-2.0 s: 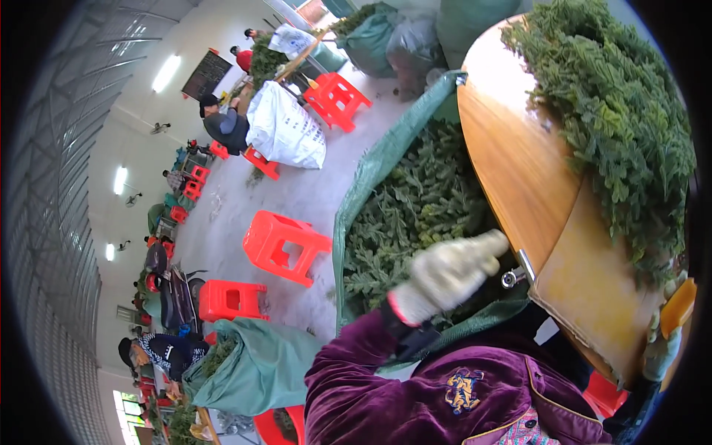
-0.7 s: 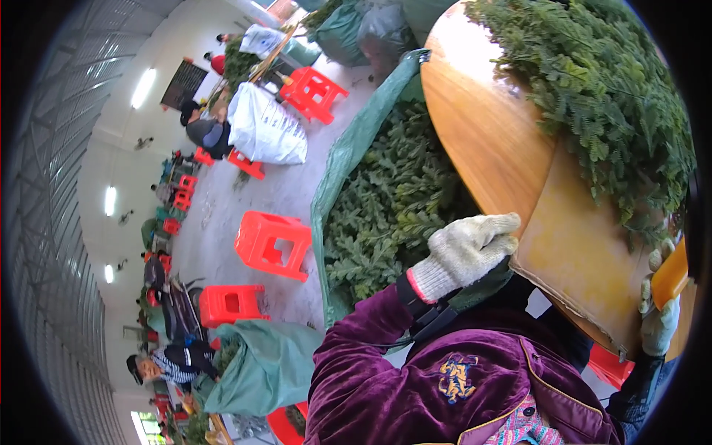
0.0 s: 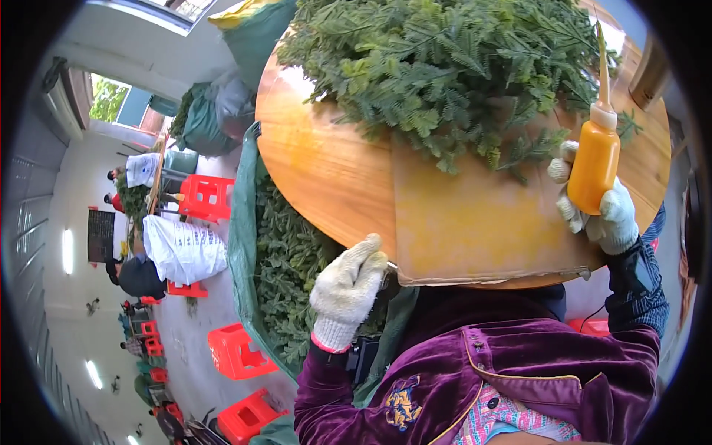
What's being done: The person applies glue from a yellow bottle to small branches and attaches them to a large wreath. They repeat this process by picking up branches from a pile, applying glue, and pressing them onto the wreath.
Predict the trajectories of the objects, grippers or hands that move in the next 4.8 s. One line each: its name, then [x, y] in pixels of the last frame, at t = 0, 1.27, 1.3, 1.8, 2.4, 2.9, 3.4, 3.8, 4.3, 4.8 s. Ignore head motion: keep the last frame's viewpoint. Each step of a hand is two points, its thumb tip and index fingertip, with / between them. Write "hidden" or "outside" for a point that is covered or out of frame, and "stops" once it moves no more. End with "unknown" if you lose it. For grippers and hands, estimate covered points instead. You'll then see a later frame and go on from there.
yellow glue bottle: [594, 164] [593, 176] [589, 173] [592, 165] [588, 155] [580, 177] [573, 186] [566, 197] [570, 223] [548, 219]
small green fir sprig: hidden [308, 96] [303, 103] [360, 219] [423, 202] [409, 223] [409, 223] [419, 220] [435, 211] [432, 211]
left hand: [381, 260]/[372, 241] [295, 102]/[296, 99] [290, 109]/[291, 106] [308, 217]/[315, 206] [363, 210]/[341, 184] [347, 228]/[335, 199] [382, 245]/[374, 212] [394, 236]/[400, 212] [408, 230]/[411, 209] [419, 238]/[416, 217]
right hand: [606, 198]/[563, 142] [605, 216]/[559, 160] [604, 214]/[557, 158] [609, 194]/[568, 152] [603, 172]/[573, 149] [595, 200]/[550, 149] [589, 215]/[546, 167] [585, 222]/[545, 164] [571, 267]/[565, 186] [553, 253]/[542, 183]

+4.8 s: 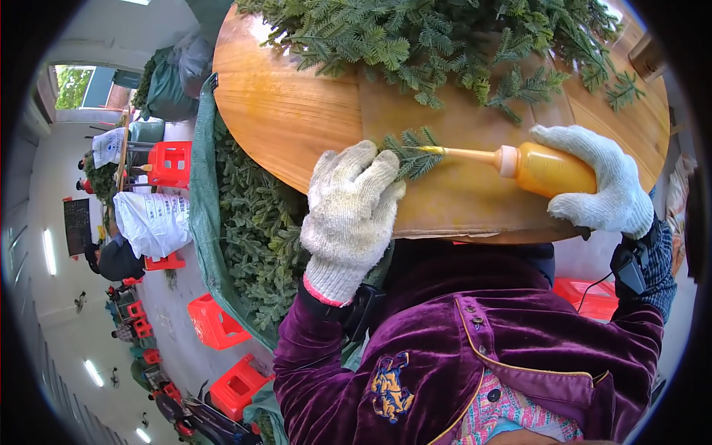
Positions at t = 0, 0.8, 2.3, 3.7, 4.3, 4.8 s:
yellow glue bottle: [551, 171] [543, 168] [535, 148] [526, 108] [522, 182] [492, 194]
small green fir sprig: [409, 155] [396, 153] [425, 148] [427, 142] [421, 146] [386, 152]
left hand: [396, 185]/[392, 160] [390, 176]/[347, 135] [422, 211]/[400, 169] [433, 226]/[400, 167] [435, 230]/[407, 172] [409, 228]/[383, 174]
right hand: [556, 211]/[543, 130] [555, 206]/[538, 134] [553, 187]/[531, 110] [560, 126]/[499, 73] [531, 241]/[498, 137] [503, 244]/[477, 154]

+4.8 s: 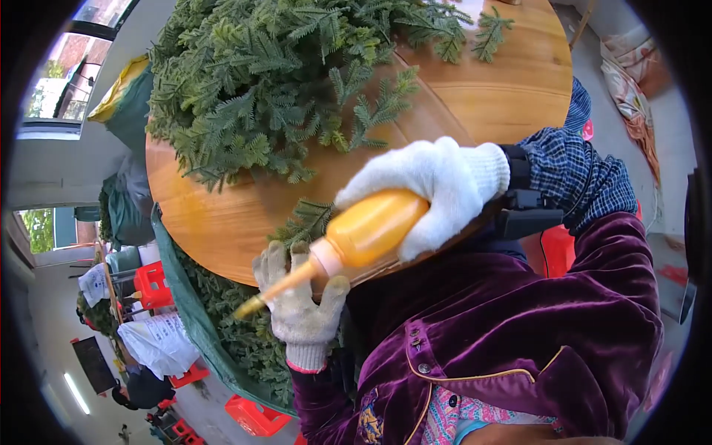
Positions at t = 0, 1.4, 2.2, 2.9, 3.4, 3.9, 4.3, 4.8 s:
yellow glue bottle: [374, 227] [413, 204] [401, 206] [412, 196] [399, 199] [404, 195] [388, 193] [419, 179]
small green fir sprig: [305, 222] [320, 244] [324, 241] [326, 242] [323, 244] [328, 246] stops
left hand: [343, 278]/[301, 247] [361, 298]/[305, 265] [362, 298]/[315, 262] [361, 300]/[310, 259] [362, 303]/[312, 266] stops
right hand: [406, 261]/[347, 202] [451, 231]/[387, 176] [462, 209]/[365, 181] [461, 206]/[380, 174] [450, 215]/[368, 174] [459, 202]/[363, 173] [452, 200]/[331, 178] [479, 187]/[364, 169]

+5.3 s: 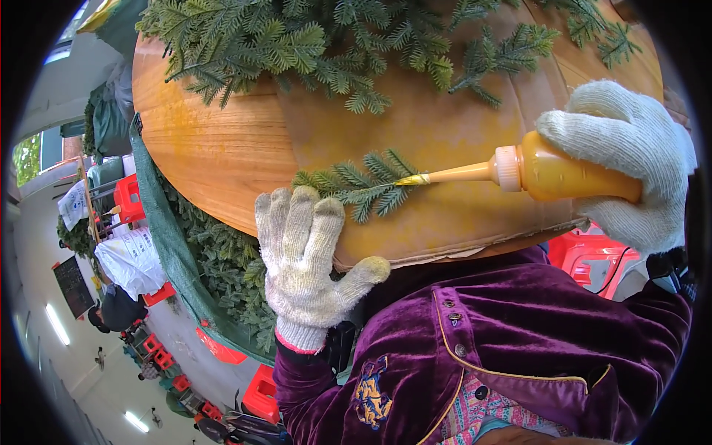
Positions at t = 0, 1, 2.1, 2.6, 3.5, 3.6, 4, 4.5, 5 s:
yellow glue bottle: [567, 168] [592, 140] [599, 88] [594, 106] [579, 101] [589, 107] [583, 110] [579, 130] [553, 131]
small green fir sprig: [363, 187] [357, 166] [255, 249] hidden hidden hidden hidden hidden hidden
small green fir sprig: hidden hidden hidden hidden [202, 181] [213, 176] [342, 197] [338, 167] [338, 167]
left hand: [390, 266]/[334, 208] [359, 223]/[302, 171] [247, 276]/[229, 264] [187, 166]/[144, 136] [170, 240]/[133, 233] [206, 235]/[174, 224] [340, 218]/[285, 184] [323, 201]/[242, 166] [356, 216]/[254, 170]
right hand: [585, 210]/[543, 135] [602, 196]/[574, 92] [626, 113]/[581, 43] [634, 149]/[548, 65] [613, 135]/[537, 60] [619, 141]/[542, 64] [618, 144]/[538, 67] [609, 166]/[533, 76] [586, 185]/[524, 76]

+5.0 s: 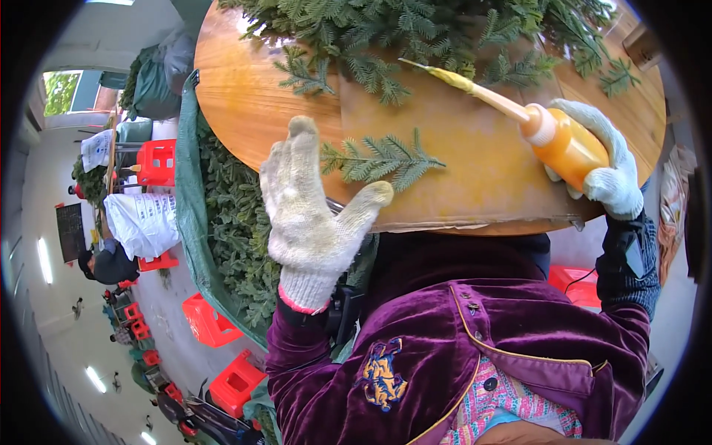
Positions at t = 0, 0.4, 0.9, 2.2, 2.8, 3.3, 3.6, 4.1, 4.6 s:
yellow glue bottle: [570, 148] [548, 170] [531, 173] [527, 181] [527, 182] [543, 176] [552, 174] [542, 175] [546, 174]
small green fir sprig: [380, 161] [399, 164] [403, 164] [406, 162] [410, 159] [415, 162] stops
left hand: [387, 196]/[310, 127] [398, 190]/[328, 121] [407, 193]/[345, 121] [385, 176]/[352, 129] [388, 179]/[356, 129] [389, 182]/[360, 131] stops
right hand: [594, 186]/[551, 105] [555, 220]/[545, 126] [539, 221]/[526, 141] [541, 215]/[522, 143] [549, 219]/[526, 139] [567, 211]/[537, 134] [571, 213]/[544, 136] [566, 214]/[538, 133] [568, 211]/[537, 131]

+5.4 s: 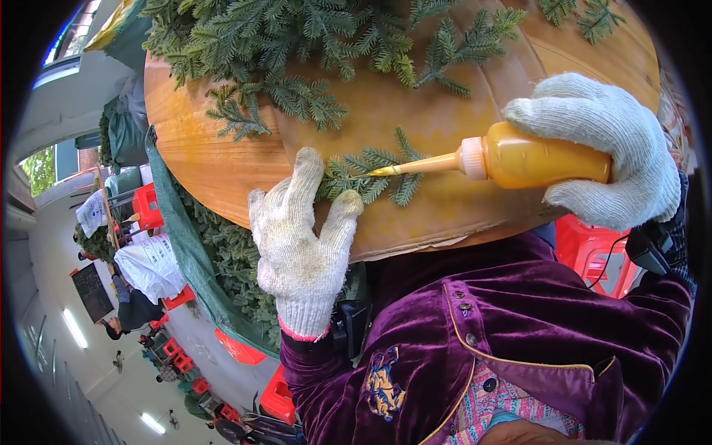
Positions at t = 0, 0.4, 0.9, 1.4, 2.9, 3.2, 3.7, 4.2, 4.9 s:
yellow glue bottle: [538, 156] [553, 152] [576, 155] [581, 156] [556, 97] [553, 93] [566, 123] [576, 135] [553, 153]
small green fir sprig: [237, 113] [237, 113] [237, 113] [237, 113] [237, 113] [237, 113] [237, 113] [250, 115] [371, 172]
left hand: [350, 202]/[308, 159] [349, 206]/[308, 161] [344, 210]/[306, 165] [341, 202]/[304, 159] [315, 196]/[278, 179] [314, 205]/[279, 183] [211, 170]/[184, 140] [228, 128]/[228, 98] [328, 190]/[316, 139]
right hand: [568, 194]/[522, 112] [581, 194]/[540, 110] [593, 201]/[566, 112] [600, 202]/[574, 121] [588, 115]/[543, 46] [593, 115]/[541, 48] [620, 153]/[558, 74] [614, 160]/[553, 81] [580, 188]/[550, 87]

